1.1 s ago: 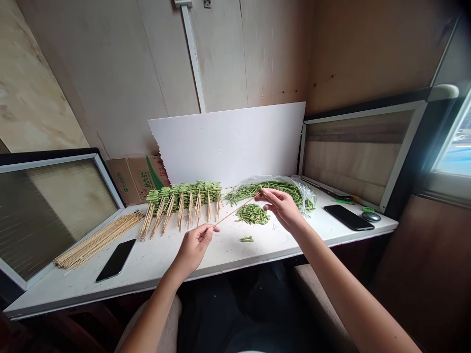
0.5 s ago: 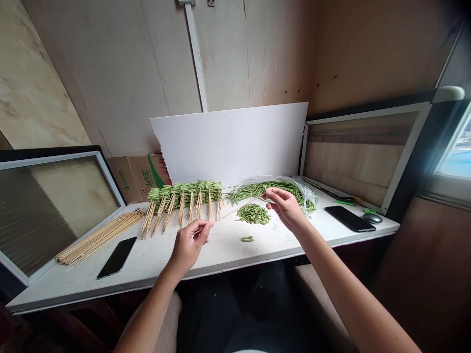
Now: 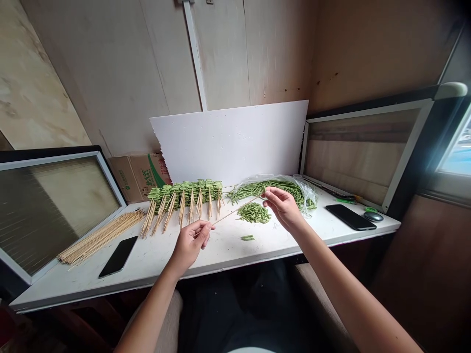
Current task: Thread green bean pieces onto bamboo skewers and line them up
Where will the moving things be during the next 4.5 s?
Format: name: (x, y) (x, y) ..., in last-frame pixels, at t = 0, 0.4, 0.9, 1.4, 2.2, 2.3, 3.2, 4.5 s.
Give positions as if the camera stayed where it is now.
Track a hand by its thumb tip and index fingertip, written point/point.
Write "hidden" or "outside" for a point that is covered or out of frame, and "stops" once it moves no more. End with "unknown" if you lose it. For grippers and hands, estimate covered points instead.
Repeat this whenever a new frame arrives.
bamboo skewer: (236, 211) (240, 214) (242, 215) (244, 217) (243, 212) (246, 209) (226, 215) (231, 215)
short green bean piece: (264, 191) (274, 187) (272, 189) (261, 197) (251, 202) (245, 208) (229, 213) (232, 215)
short green bean piece: (247, 236) (247, 236) (247, 236) (247, 236) (247, 236) (247, 236) (248, 236) (251, 204)
left hand: (211, 225)/(214, 230) (221, 231)/(222, 227) (223, 235)/(226, 248) (227, 233)/(230, 254) (224, 231)/(229, 246) (225, 231)/(229, 247) (218, 228)/(218, 231) (215, 227)/(215, 230)
right hand: (266, 193)/(263, 193) (275, 186)/(273, 190) (273, 188)/(272, 193) (262, 195)/(262, 200) (250, 204)/(251, 210) (248, 206)/(248, 210) (248, 235)/(247, 236) (259, 198)/(256, 200)

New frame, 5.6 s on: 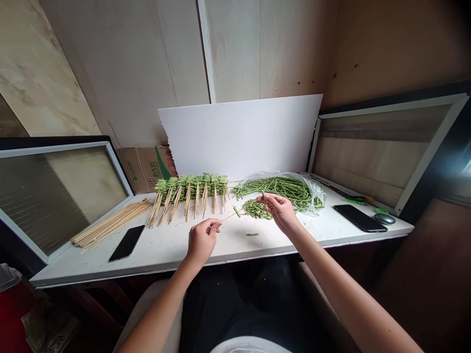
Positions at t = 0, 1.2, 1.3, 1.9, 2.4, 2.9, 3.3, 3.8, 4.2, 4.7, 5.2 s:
short green bean piece: (263, 197) (252, 201) (250, 203) (241, 212) (238, 209) (233, 206) (241, 209) (241, 210) (243, 210) (238, 208) (235, 206)
short green bean piece: (252, 234) (252, 234) (252, 234) (252, 234) (252, 234) (252, 234) (252, 234) (254, 209) (246, 213) (240, 215) (239, 212)
right hand: (264, 195)/(261, 197) (252, 201)/(250, 206) (250, 203)/(248, 208) (241, 211)/(241, 216) (237, 216)/(237, 217) (253, 236)/(252, 233) (253, 234)/(252, 235) (252, 213)/(251, 210) (247, 218)/(246, 215) (240, 217)/(237, 216) (240, 216)/(238, 214)

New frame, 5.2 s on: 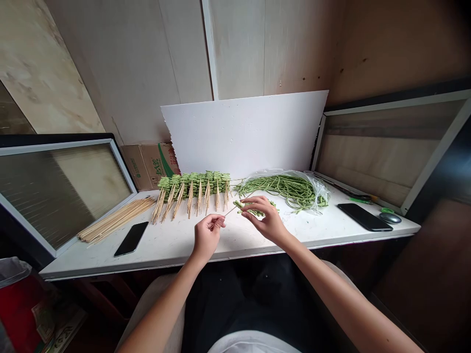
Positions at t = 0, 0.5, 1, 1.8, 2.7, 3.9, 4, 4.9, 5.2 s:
bamboo skewer: (236, 206) (234, 204) (236, 208) (236, 209) (235, 210) (238, 213) (238, 213) (231, 210) (227, 214)
short green bean piece: (236, 205) (234, 204) (236, 208) (236, 210) (235, 210) (238, 213) (238, 213) (232, 209) (228, 213)
short green bean piece: (238, 204) (236, 203) (238, 207) (238, 209) (237, 209) (240, 212) (240, 212) (235, 208) (230, 212)
short green bean piece: (243, 210) (265, 194) (263, 195) (263, 194) (259, 195) (242, 212) (242, 212) (237, 207) (231, 211)
right hand: (243, 213)/(241, 211) (268, 192)/(266, 191) (267, 191)/(264, 192) (265, 193)/(263, 193) (261, 196)/(259, 197) (242, 210)/(241, 214) (242, 210)/(241, 214) (241, 214)/(240, 214) (257, 205)/(252, 208)

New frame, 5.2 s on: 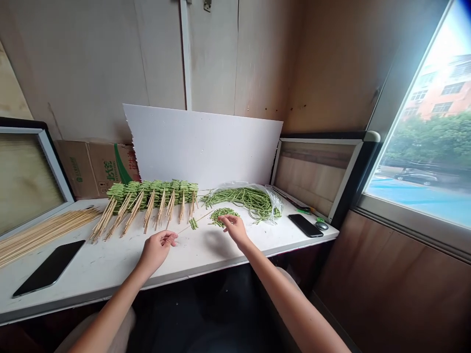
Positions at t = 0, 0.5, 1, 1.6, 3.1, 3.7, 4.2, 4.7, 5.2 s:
bamboo skewer: (191, 226) (185, 231) (182, 239) (162, 244) (138, 250) stops
short green bean piece: (191, 225) (185, 232) (183, 239) (165, 243) (158, 245) hidden hidden hidden hidden
short green bean piece: (194, 224) (187, 232) (185, 239) (167, 243) (161, 244) hidden hidden hidden hidden
short green bean piece: (195, 223) (189, 231) (187, 238) (169, 242) (163, 244) hidden hidden hidden hidden
long green bean: hidden hidden (254, 206) (242, 183) (175, 248) (157, 237) (170, 227) (154, 235) (155, 236)
left hand: (176, 234)/(177, 237) (168, 239)/(166, 242) (166, 242)/(164, 248) (145, 244)/(145, 244) (139, 236)/(161, 224) (188, 237)/(192, 242) (177, 226)/(180, 233) (190, 232)/(194, 236) (193, 235)/(194, 235)
right hand: (221, 216)/(217, 219) (250, 216)/(248, 214) (254, 201)/(252, 202) (256, 163)/(255, 158) (207, 242)/(207, 245) (192, 240)/(192, 232) (206, 223)/(208, 218) (196, 233)/(194, 232) (195, 235)/(195, 235)

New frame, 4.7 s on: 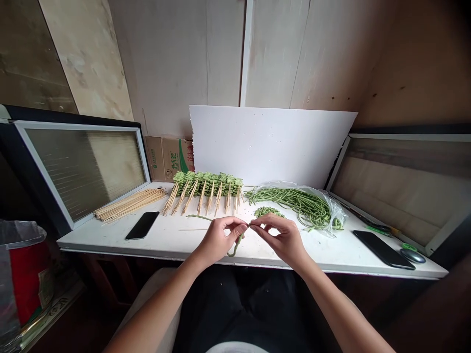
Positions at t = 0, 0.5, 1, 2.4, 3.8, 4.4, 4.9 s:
left hand: (249, 225)/(249, 229) (250, 228)/(250, 228) (241, 231)/(245, 238) (228, 212)/(233, 202) (248, 226)/(250, 227) (248, 226)/(251, 226) (256, 237)/(253, 244)
right hand: (254, 228)/(251, 225) (253, 229)/(251, 229) (248, 234)/(246, 237) (280, 213)/(279, 215) (253, 229)/(251, 224) (251, 231)/(251, 228) (252, 238)/(253, 240)

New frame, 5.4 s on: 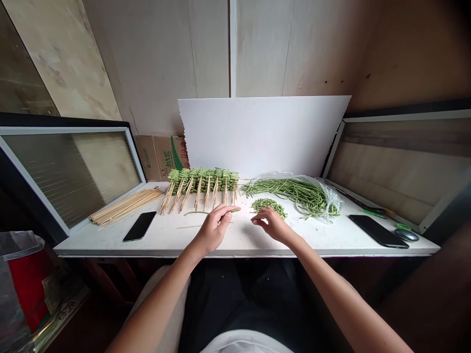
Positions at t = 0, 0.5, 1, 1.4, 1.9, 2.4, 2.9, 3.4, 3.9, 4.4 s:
short green bean piece: hidden hidden hidden hidden (248, 228) (259, 223) (259, 222) hidden hidden hidden
left hand: (233, 212)/(241, 209) (239, 220)/(236, 207) (245, 226)/(244, 224) (243, 226)/(244, 224) (237, 225)/(239, 229) (240, 221)/(240, 222) (238, 220)/(242, 221) (241, 224)/(239, 210) (240, 223)/(242, 223) (240, 227)/(241, 234)
right hand: (251, 220)/(251, 223) (258, 206)/(252, 209) (247, 221)/(246, 220) (245, 226)/(245, 225) (247, 232)/(247, 233) (258, 220)/(257, 223) (260, 217)/(257, 222) (241, 224)/(240, 225) (243, 225)/(242, 223) (243, 230)/(245, 237)

